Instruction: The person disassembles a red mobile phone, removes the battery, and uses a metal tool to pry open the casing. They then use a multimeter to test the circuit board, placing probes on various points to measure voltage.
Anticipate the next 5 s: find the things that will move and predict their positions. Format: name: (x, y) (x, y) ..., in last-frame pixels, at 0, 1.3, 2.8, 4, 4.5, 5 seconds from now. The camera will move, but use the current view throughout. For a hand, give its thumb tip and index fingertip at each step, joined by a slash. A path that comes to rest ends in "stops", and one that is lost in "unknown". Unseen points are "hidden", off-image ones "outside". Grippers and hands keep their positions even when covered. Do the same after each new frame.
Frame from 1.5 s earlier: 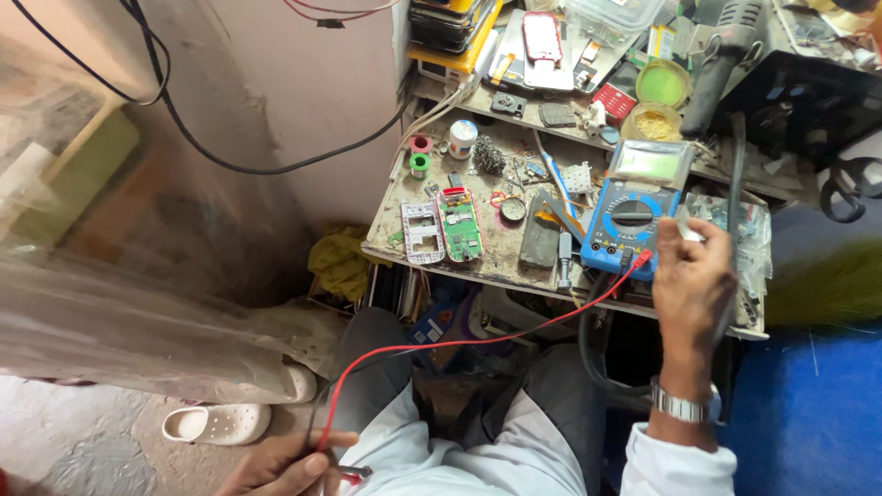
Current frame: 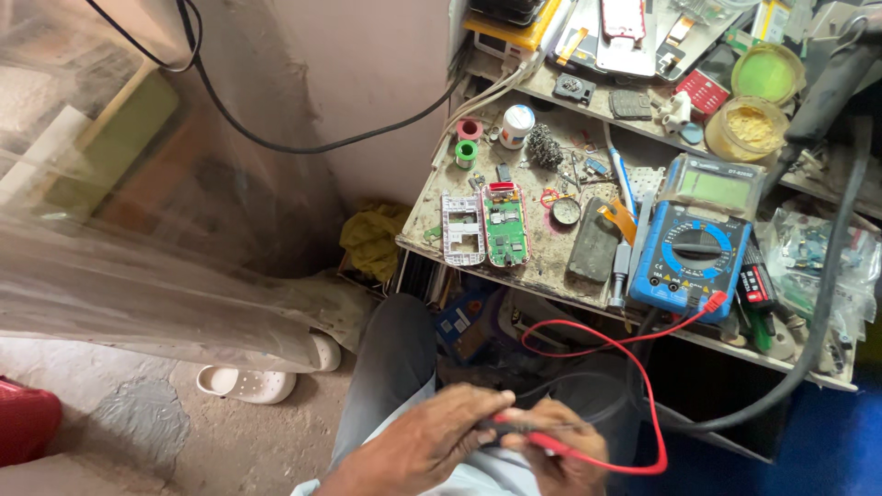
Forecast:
red multimeter probe: (540, 440) (570, 426) (567, 260) (562, 253) (563, 253) (568, 243)
black multimeter probe: (504, 426) (440, 412) (452, 200) (465, 198) stops
left hand: (488, 437)/(500, 397) (472, 408)/(483, 399) (478, 225)/(478, 213) (487, 214)/(485, 196) stops
right hand: (509, 436)/(518, 406) (533, 413)/(530, 388) (536, 244)/(541, 259) (532, 233)/(536, 251) (530, 231)/(537, 252) (546, 216)/(551, 236)

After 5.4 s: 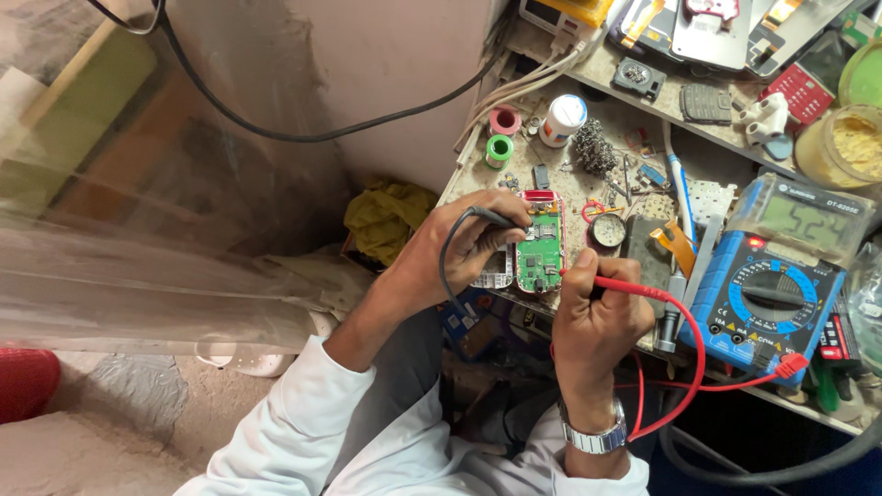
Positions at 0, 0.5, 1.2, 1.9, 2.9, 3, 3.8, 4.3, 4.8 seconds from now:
red multimeter probe: (615, 284) (610, 290) (616, 278) (612, 271) (611, 269) (610, 269) (606, 290) (599, 278) (597, 278)
right hand: (588, 252)/(589, 273) (583, 258)/(585, 278) (593, 245)/(593, 267) (574, 241)/(582, 248) (572, 238)/(580, 246) (571, 239)/(579, 247) (573, 262)/(574, 276) (564, 253)/(566, 270) (562, 252)/(563, 268)

